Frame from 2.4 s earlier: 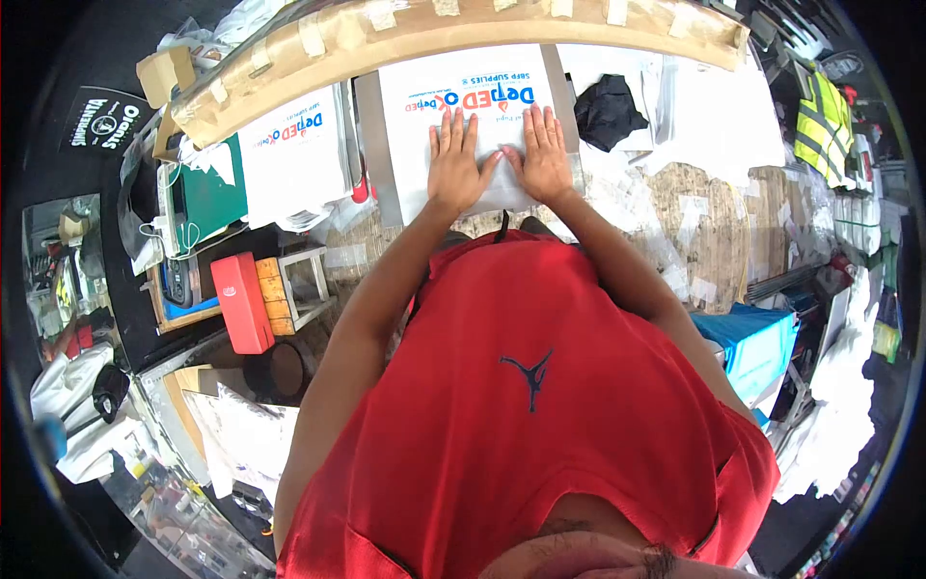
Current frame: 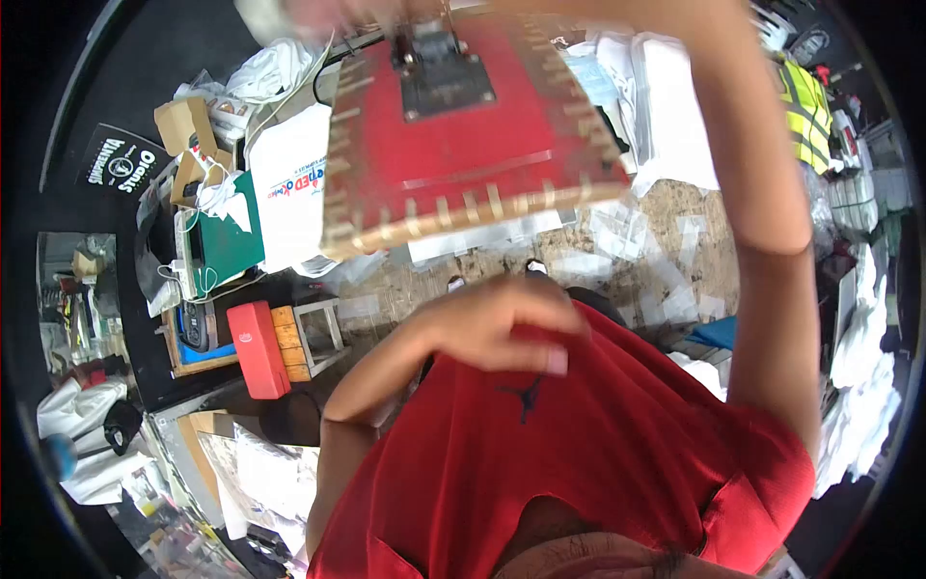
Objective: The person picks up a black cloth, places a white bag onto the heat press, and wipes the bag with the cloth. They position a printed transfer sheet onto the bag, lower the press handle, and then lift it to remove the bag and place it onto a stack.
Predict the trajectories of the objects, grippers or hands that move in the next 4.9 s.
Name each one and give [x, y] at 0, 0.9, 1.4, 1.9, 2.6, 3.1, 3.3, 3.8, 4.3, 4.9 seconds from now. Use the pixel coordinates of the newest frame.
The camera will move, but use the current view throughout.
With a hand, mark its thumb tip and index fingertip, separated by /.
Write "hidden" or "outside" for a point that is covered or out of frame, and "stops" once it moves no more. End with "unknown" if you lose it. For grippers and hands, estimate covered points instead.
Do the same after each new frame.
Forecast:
red heat press upper platen with handle: [463, 127] [472, 126] [480, 137] [469, 138] [467, 136] [464, 135] stops
left hand: [550, 397]/[582, 367] [542, 173]/[605, 152] outside [622, 567]/[679, 555] [470, 112]/[454, 83] [468, 105]/[448, 84] stops
right hand: [365, 108]/[430, 64] [471, 198]/[470, 186] [471, 205]/[484, 207] [472, 204]/[484, 205] [467, 202]/[480, 205] stops

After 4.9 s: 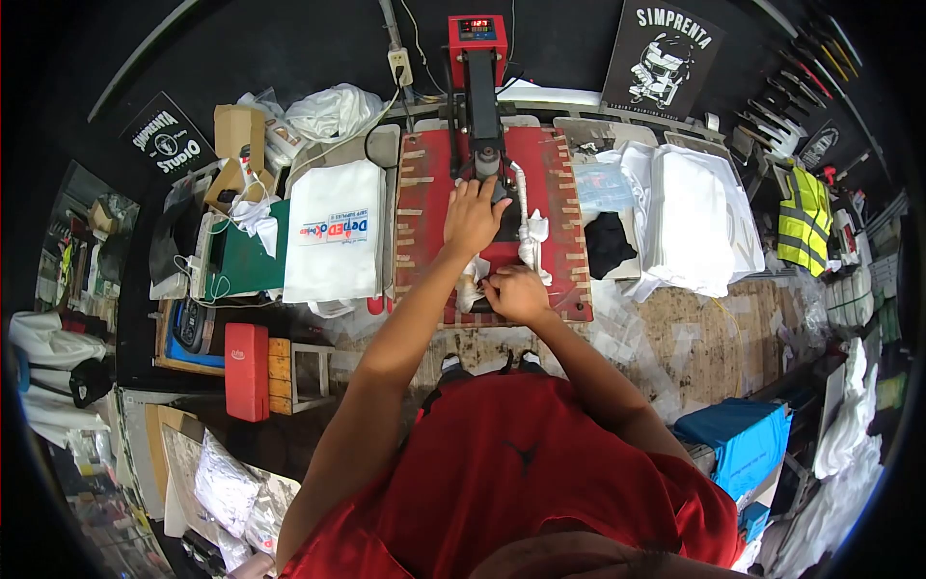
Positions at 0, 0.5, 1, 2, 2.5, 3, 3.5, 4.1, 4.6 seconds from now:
black cloth: [608, 243] [608, 243] [608, 243] [608, 243] [608, 243] [608, 243] [607, 277] [616, 349] [569, 331]
left hand: [507, 197]/[492, 174] [507, 197]/[492, 174] [508, 196]/[492, 174] [494, 178]/[474, 181] [458, 183]/[453, 199] [436, 365]/[439, 372] [512, 358]/[512, 358] [604, 364]/[635, 324] [577, 324]/[574, 324]
right hand: [488, 283]/[497, 284] [487, 283]/[497, 286] [487, 282]/[497, 285] [478, 321]/[492, 294] [492, 302]/[505, 288] [594, 272]/[584, 235] [614, 274]/[612, 262] [627, 334]/[617, 322] [555, 354]/[585, 302]

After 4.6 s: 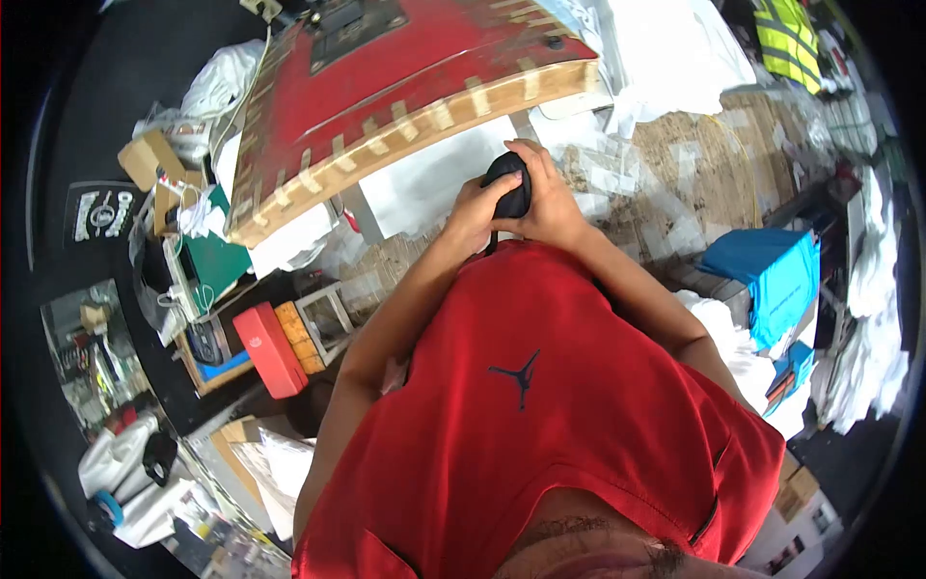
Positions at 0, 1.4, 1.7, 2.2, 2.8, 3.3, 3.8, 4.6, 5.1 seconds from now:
black cloth: [508, 185] hidden [437, 87] [443, 90] [451, 95] [438, 80] [420, 99] [395, 109] [341, 140]
left hand: [517, 173]/[519, 173] [400, 212]/[378, 189] [398, 209]/[376, 189] [395, 208]/[377, 188] [403, 204]/[383, 183] [405, 203]/[384, 182] [403, 199]/[383, 181] [405, 204]/[378, 184] [406, 208]/[383, 185]
right hand: [500, 219]/[510, 145] [383, 113]/[385, 100] [418, 83]/[419, 66] [317, 140]/[310, 124] [448, 93]/[437, 69] [442, 83]/[429, 60] [428, 105]/[412, 84] [406, 115]/[388, 98] [355, 141]/[338, 126]

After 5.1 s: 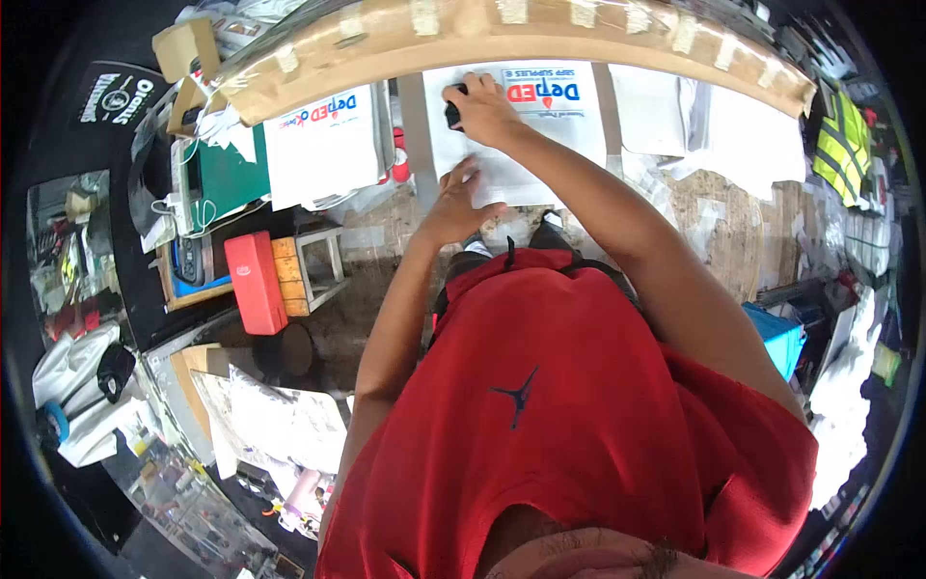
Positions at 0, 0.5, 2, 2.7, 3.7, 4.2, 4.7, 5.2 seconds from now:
black cloth: [456, 107] [497, 109] [657, 115] [661, 172] [650, 118] stops
white bag with printed logo: [518, 130] [518, 130] [515, 123] [521, 118] [321, 148] [310, 128] [339, 126] [339, 126]
clear transfer sheet: [524, 93] [524, 93] [627, 78] [640, 57] stops
left hand: [503, 206]/[479, 169] [497, 196]/[476, 168] [463, 133]/[447, 118] [455, 198]/[434, 207] [279, 227]/[281, 220] [295, 196]/[292, 206] [310, 168]/[308, 191] [729, 197]/[732, 186]
right hand: [461, 110]/[448, 87] [497, 116]/[488, 92] [673, 92]/[672, 93] [678, 151]/[692, 147] [403, 161]/[411, 158] [368, 159]/[377, 141] [583, 279]/[586, 264] [660, 365]/[655, 367]

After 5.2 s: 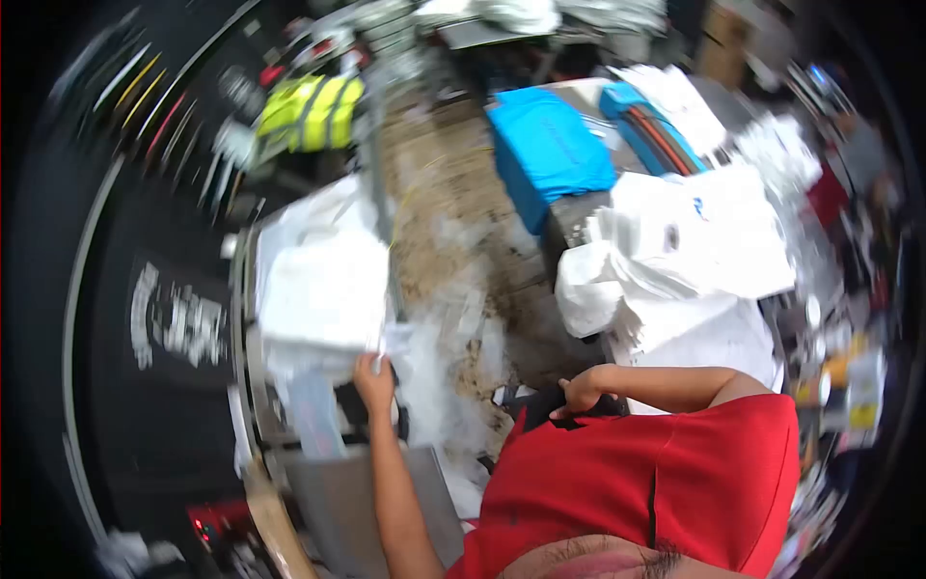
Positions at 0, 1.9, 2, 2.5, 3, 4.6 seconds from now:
red heat press upper platen with handle: [272, 528] [272, 528] [272, 528] [272, 528] [272, 528] outside
plain white bag: [326, 289] [336, 286] [351, 305] [386, 457] [401, 529] [408, 523]
left hand: [384, 357]/[374, 354] [332, 352]/[334, 344] [361, 369]/[357, 361] [435, 542]/[433, 520] outside/[473, 540] unknown
right hand: [549, 414]/[567, 379] [541, 334]/[546, 315] [510, 307]/[511, 304] [404, 427]/[399, 423] [376, 502]/[366, 488] [347, 461]/[349, 448]

